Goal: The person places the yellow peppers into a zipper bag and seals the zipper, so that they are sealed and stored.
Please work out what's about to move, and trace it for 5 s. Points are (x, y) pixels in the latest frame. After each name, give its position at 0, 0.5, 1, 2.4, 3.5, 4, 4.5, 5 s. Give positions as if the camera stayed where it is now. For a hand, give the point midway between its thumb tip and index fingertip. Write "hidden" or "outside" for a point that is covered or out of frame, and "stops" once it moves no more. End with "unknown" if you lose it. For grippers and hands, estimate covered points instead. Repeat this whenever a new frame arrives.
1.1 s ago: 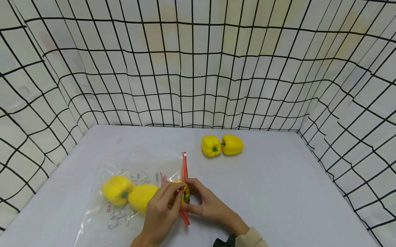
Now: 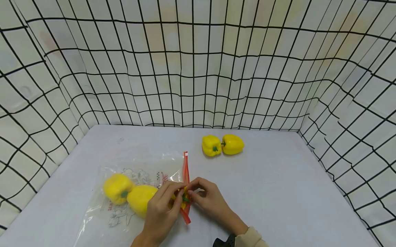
yellow bell pepper: (176, 197) (174, 196) (167, 195) (161, 189) stops
right hand: (179, 190) (176, 194) (174, 196) (201, 169) (226, 156) (231, 154) (230, 148) (227, 144)

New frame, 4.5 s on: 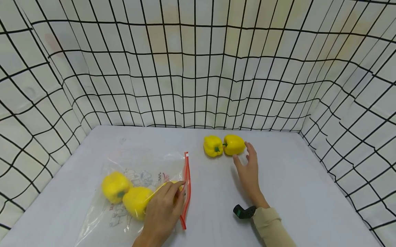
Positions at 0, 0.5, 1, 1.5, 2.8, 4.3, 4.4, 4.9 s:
yellow bell pepper: (234, 145) (234, 145) (231, 147) (231, 147) (233, 145) (205, 168) (203, 169) (195, 175)
right hand: (232, 148) (229, 145) (227, 147) (227, 148) (230, 143) (203, 162) (200, 164) (191, 170)

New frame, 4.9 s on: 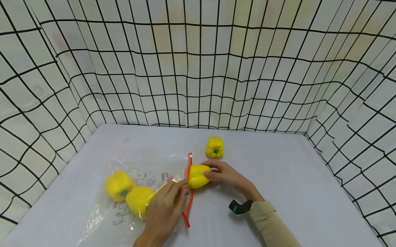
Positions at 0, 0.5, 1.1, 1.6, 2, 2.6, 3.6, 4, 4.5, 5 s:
yellow bell pepper: (199, 176) (193, 174) (187, 171) (182, 170) (173, 171) (166, 172) (162, 172) stops
right hand: (194, 170) (188, 168) (184, 167) (183, 168) (181, 173) (176, 176) (176, 179) (180, 174) (191, 162) (196, 158)

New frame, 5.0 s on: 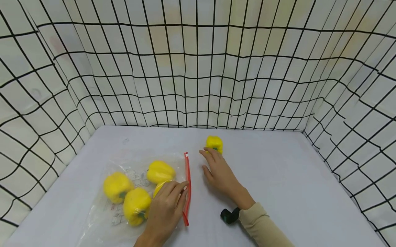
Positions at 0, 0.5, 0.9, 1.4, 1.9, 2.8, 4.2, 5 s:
yellow bell pepper: (214, 145) (211, 145) (211, 144) (211, 146) (213, 149) (204, 162) (195, 173) (184, 175)
right hand: (194, 157) (199, 144) (201, 143) (201, 146) (204, 145) (196, 153) (189, 164) (182, 163)

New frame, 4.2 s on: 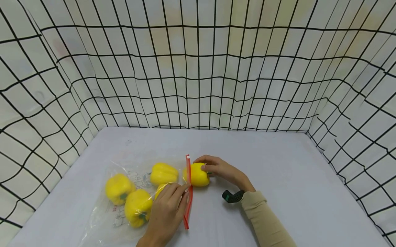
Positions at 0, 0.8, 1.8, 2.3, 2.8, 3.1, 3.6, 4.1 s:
yellow bell pepper: (164, 174) (157, 176) (143, 178) (149, 177) stops
yellow bell pepper: (197, 174) (185, 177) (172, 175) (177, 176) stops
left hand: (182, 189) (182, 189) (182, 188) (186, 192) (189, 195) stops
right hand: (190, 165) (184, 164) (182, 167) (187, 160) (183, 166) (184, 168) (184, 170) (182, 173)

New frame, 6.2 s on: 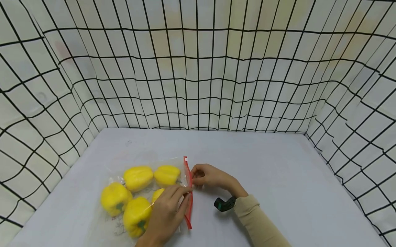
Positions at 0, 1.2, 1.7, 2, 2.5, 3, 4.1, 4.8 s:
clear zipper bag with red seal: (140, 202) (137, 203) (138, 205) (138, 205) (138, 205) (140, 198) (145, 195) (147, 193)
yellow bell pepper: (161, 198) (152, 199) (159, 195) stops
yellow bell pepper: (138, 216) (128, 219) (126, 214) stops
left hand: (184, 193) (183, 192) (173, 181) (169, 165) (171, 154) (174, 154) (184, 158) (187, 155)
right hand: (184, 180) (178, 205) (180, 184) (185, 168) (178, 164) (178, 161) (185, 159) (186, 158)

